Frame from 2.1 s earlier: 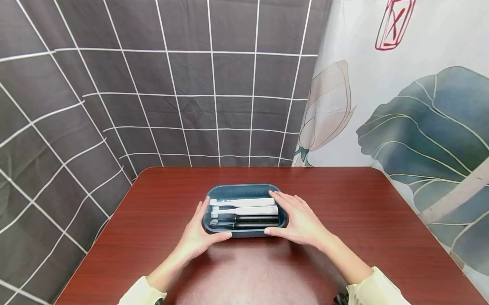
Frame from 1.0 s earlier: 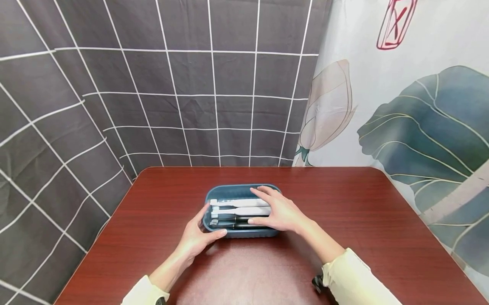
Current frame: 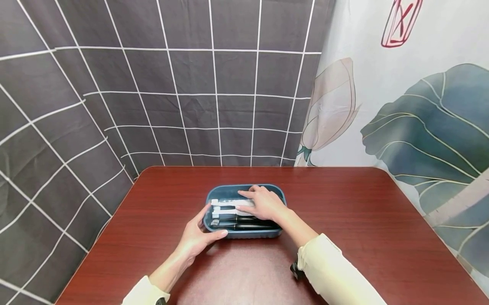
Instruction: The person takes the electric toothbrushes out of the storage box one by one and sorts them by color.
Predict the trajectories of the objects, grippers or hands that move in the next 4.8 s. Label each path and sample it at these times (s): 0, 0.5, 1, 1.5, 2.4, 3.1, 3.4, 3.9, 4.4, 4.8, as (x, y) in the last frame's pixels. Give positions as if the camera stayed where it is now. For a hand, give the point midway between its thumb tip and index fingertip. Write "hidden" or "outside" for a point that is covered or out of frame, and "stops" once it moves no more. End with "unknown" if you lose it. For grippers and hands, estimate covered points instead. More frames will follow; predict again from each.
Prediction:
white electric toothbrush: (247, 202) (247, 203) (247, 202) (247, 200) (245, 198) (243, 191) (246, 186) (254, 178) (262, 176) (277, 171)
right hand: (240, 201) (237, 202) (240, 208) (240, 204) (239, 199) (239, 191) (241, 187) (248, 179) (258, 174) (272, 169)

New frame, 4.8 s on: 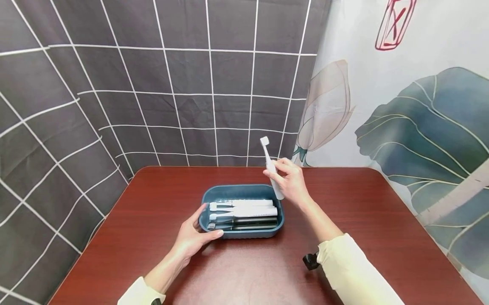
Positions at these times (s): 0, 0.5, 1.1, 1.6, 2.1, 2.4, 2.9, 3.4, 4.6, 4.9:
white electric toothbrush: (273, 171) (293, 170) (308, 171) (318, 172) (322, 174) (325, 175) (327, 178) stops
right hand: (268, 169) (291, 166) (305, 166) (317, 168) (323, 171) (327, 171) (327, 172) (327, 174) stops

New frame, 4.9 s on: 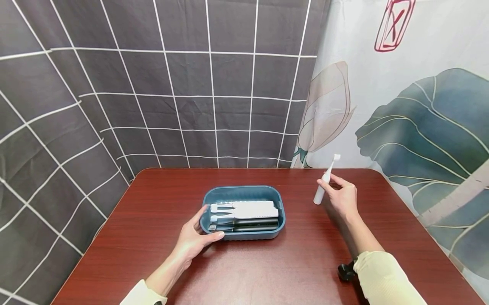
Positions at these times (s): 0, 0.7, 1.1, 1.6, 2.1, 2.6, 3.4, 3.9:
right hand: (327, 177) (333, 180) (321, 184) (274, 194) (248, 207) (240, 213) (237, 219) (236, 218)

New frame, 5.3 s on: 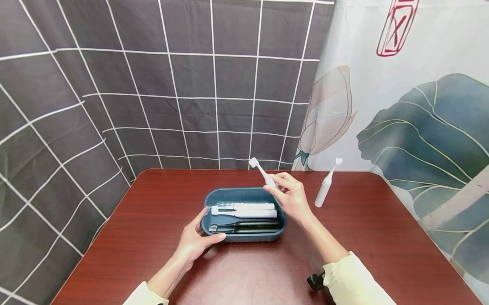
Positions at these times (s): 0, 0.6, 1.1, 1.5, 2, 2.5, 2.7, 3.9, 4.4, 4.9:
white electric toothbrush: (271, 184) (312, 180) (355, 179) (368, 181) (363, 184) (349, 185) (345, 185) (338, 185) stops
right hand: (269, 183) (312, 178) (359, 172) (376, 173) (371, 178) (357, 180) (352, 179) (344, 179) (344, 180) (355, 180)

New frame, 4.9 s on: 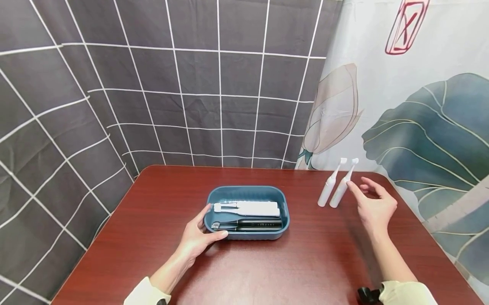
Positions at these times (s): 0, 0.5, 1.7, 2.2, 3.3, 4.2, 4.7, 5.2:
white electric toothbrush: (249, 211) (249, 211) (248, 213) (247, 214) (257, 193) (319, 181) (347, 183) (364, 185)
right hand: (360, 181) (297, 189) (242, 215) (242, 220) (253, 193) (321, 179) (350, 180) (368, 182)

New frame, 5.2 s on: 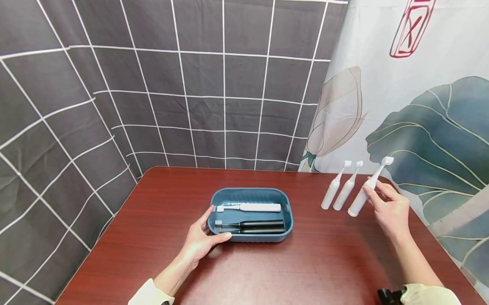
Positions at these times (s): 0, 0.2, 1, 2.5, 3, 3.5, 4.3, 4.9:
black electric toothbrush: (252, 224) (252, 224) (252, 224) (252, 224) (252, 224) (252, 224) (251, 220) (254, 206)
right hand: (373, 185) (373, 184) (367, 185) (348, 188) (279, 200) (251, 219) (245, 224) (246, 207)

